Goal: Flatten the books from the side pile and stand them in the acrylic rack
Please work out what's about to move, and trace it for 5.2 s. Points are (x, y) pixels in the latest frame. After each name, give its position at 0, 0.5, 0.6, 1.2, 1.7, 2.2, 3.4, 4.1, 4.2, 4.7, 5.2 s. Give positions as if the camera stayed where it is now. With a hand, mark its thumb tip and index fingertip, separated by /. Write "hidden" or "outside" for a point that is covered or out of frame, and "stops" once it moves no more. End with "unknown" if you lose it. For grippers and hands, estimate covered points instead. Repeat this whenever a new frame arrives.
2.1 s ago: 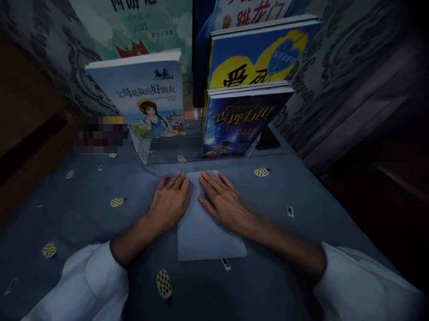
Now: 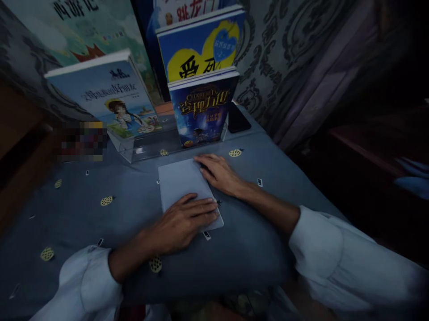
gray notebook: (187, 193) (189, 201) (190, 201) (189, 199) (187, 196) (184, 197) (183, 201) (183, 199) (183, 199) (189, 198) (174, 171)
left hand: (198, 216)/(216, 213) (170, 181)/(172, 170) (170, 181)/(172, 170) (169, 181)/(171, 170) (168, 182)/(170, 170) (193, 232)/(214, 225) (174, 251)/(174, 216) (151, 214)/(162, 189) (152, 213)/(163, 188) (160, 200)/(167, 194) (144, 163)/(146, 174)
right hand: (201, 168)/(191, 159) (180, 192)/(171, 175) (180, 192)/(173, 174) (191, 189)/(184, 171) (223, 237)/(203, 220) (233, 241)/(212, 230) (215, 256)/(199, 224) (211, 242)/(196, 209) (211, 241)/(196, 208) (221, 217)/(203, 199) (194, 171)/(200, 176)

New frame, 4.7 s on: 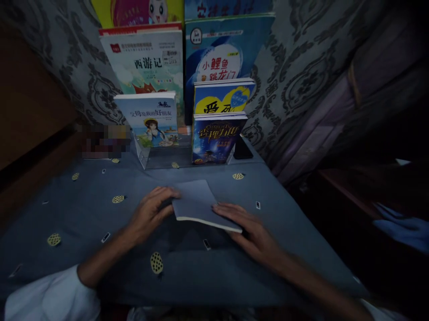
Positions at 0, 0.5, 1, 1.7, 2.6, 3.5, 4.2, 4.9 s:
gray notebook: (200, 205) (193, 179) (190, 206) stops
left hand: (176, 202)/(181, 198) (176, 168)/(168, 178) (170, 190)/(168, 193) (169, 188)/(171, 185) (169, 189)/(175, 182) (175, 186)/(181, 179) (196, 188)/(200, 178) (198, 188)/(204, 179)
right hand: (225, 227)/(211, 207) (209, 183)/(211, 188) (203, 194)/(208, 195) (176, 194)/(169, 182) (173, 197)/(172, 180) (191, 194)/(191, 179) (203, 181)/(194, 172) (208, 204)/(198, 196)

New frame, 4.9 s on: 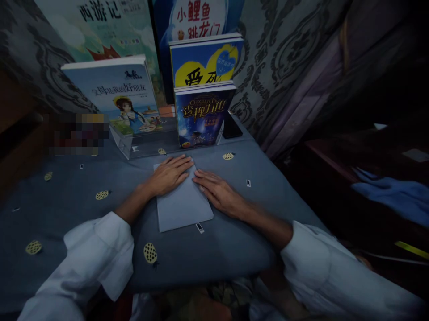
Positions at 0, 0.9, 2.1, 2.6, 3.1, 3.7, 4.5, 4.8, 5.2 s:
gray notebook: (182, 194) (180, 192) (177, 193) (176, 194) (180, 194) (179, 195) (45, 36) (103, 84) (128, 114)
left hand: (187, 173)/(194, 163) (198, 197)/(207, 191) (162, 257)/(172, 232) (156, 251)/(165, 235) (166, 187)/(165, 180) unknown
right hand: (199, 188)/(188, 181) (216, 205)/(204, 197) (210, 224)/(203, 224) (177, 255)/(168, 223) (183, 178)/(186, 163) (184, 175)/(188, 157) (95, 50)/(110, 59) (132, 84)/(138, 90) (153, 106)/(153, 108)

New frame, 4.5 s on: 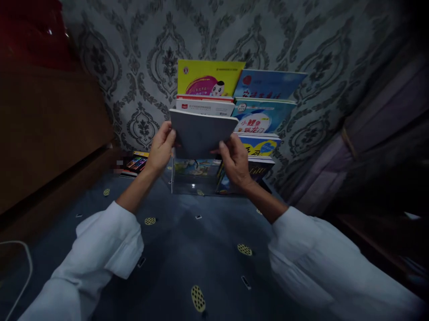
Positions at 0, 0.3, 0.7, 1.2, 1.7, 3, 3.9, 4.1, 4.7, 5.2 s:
gray notebook: (200, 134) (199, 147) (196, 162) (198, 161) (198, 162) (199, 158) stops
black and red folk culture book: (133, 164) (133, 164) (133, 164) (133, 164) (133, 164) (135, 208) (233, 241) (233, 238) (228, 241) (233, 242)
left hand: (180, 128)/(182, 129) (181, 141)/(184, 142) (177, 151)/(178, 152) (178, 152)/(178, 153) (177, 152)/(178, 153) (127, 232)/(136, 216) (217, 265)/(215, 228) (177, 219)/(170, 208) (205, 223)/(205, 213) (208, 219)/(211, 214)
right hand: (220, 142)/(216, 142) (215, 151)/(214, 153) (212, 160)/(212, 162) (213, 164)/(209, 159) (211, 165)/(209, 155) (207, 220)/(197, 218) (241, 234)/(235, 221) (241, 235)/(238, 220) (233, 232)/(227, 217) (212, 223)/(206, 208)

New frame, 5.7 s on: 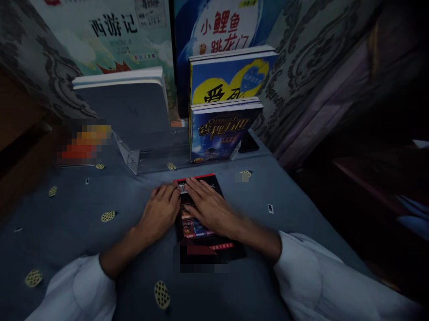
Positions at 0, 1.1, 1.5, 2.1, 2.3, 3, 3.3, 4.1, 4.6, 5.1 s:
left hand: (177, 198)/(181, 192) (193, 195)/(200, 185) (210, 190)/(217, 181) (212, 190)/(219, 183) (215, 194)/(222, 188) (219, 205)/(224, 195) (220, 213)/(226, 200) (221, 214)/(225, 201) (218, 210)/(224, 202) (218, 214)/(226, 207)

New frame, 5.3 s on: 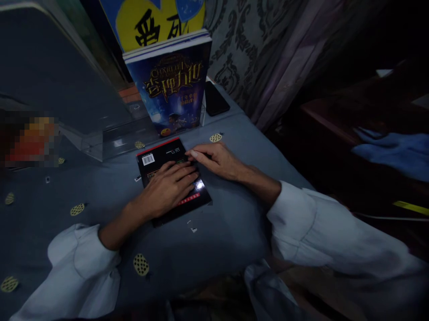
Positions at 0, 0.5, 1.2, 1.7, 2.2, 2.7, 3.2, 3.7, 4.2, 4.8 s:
black and red folk culture book: (172, 180) (171, 177) (171, 180) (168, 182) (166, 185) (164, 184) (169, 181) (192, 220) (199, 242) (169, 181)
left hand: (194, 186)/(200, 176) (204, 204)/(209, 193) (206, 223)/(208, 199) (187, 235)/(192, 214) (157, 250)/(163, 225) (160, 249)/(163, 227) (159, 243)/(163, 220) (179, 293)/(191, 257) (157, 296)/(176, 267) (127, 149)/(136, 160)
right hand: (188, 153)/(188, 163) (187, 160)/(193, 171) (197, 184)/(200, 191) (210, 216)/(196, 214) (201, 224)/(191, 221) (152, 225)/(139, 207) (158, 164)/(151, 155) (179, 204)/(167, 183) (193, 199)/(177, 197) (184, 182)/(182, 180)

